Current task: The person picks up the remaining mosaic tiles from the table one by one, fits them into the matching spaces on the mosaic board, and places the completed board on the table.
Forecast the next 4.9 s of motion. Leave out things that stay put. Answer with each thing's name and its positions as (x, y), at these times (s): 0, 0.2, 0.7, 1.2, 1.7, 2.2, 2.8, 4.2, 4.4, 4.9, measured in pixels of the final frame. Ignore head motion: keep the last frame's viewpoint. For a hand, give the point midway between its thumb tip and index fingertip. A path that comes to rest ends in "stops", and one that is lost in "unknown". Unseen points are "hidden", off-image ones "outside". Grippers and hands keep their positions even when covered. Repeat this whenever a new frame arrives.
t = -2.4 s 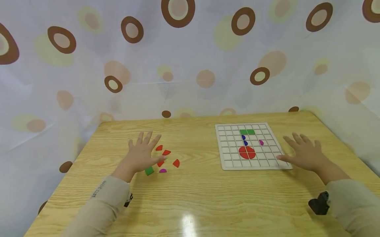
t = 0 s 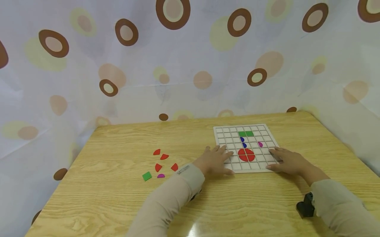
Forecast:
white grid mosaic board: (247, 147) (247, 147) (247, 148) (245, 149) (241, 151) (235, 151) (224, 153) (215, 155) stops
right hand: (269, 157) (269, 157) (268, 157) (266, 158) (262, 159) (256, 160) (246, 162) (244, 167) stops

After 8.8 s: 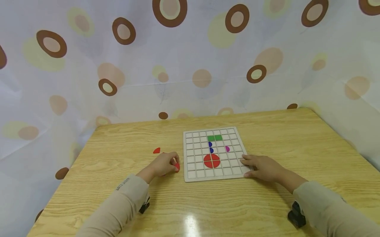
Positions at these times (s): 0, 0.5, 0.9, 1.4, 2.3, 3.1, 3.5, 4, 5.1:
red quarter-circle tile: (177, 167) (179, 167) (182, 164) (189, 161) (207, 158) (221, 158) (228, 159) (231, 159) (234, 161)
left hand: (183, 164) (185, 161) (188, 158) (194, 157) (210, 156) (225, 154) (232, 154) (234, 154) (237, 157)

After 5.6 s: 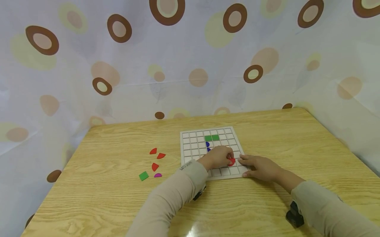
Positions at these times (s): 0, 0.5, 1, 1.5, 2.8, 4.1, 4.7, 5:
left hand: (235, 159) (234, 160) (234, 161) (233, 159) (230, 156) (203, 154) (187, 156) (181, 157)

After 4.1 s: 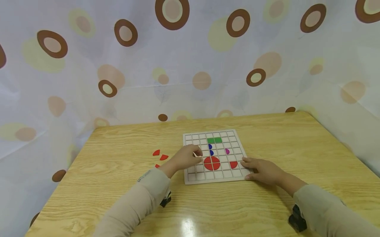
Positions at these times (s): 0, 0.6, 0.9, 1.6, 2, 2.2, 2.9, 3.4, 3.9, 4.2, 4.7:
red quarter-circle tile: (157, 166) (157, 166) (157, 166) (157, 166) (158, 167) (159, 167) (159, 166) (158, 165) (160, 165) (164, 164) (172, 164)
left hand: (206, 156) (190, 157) (184, 158) (169, 162) (165, 164) (164, 164) (164, 165) (164, 164) (166, 160) (170, 158) (177, 160)

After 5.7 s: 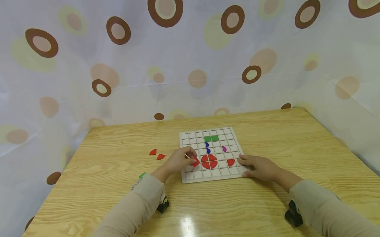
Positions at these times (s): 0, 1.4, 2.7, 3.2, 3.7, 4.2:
red quarter-circle tile: (196, 162) (222, 162) stops
left hand: (200, 157) (223, 156) (227, 159) stops

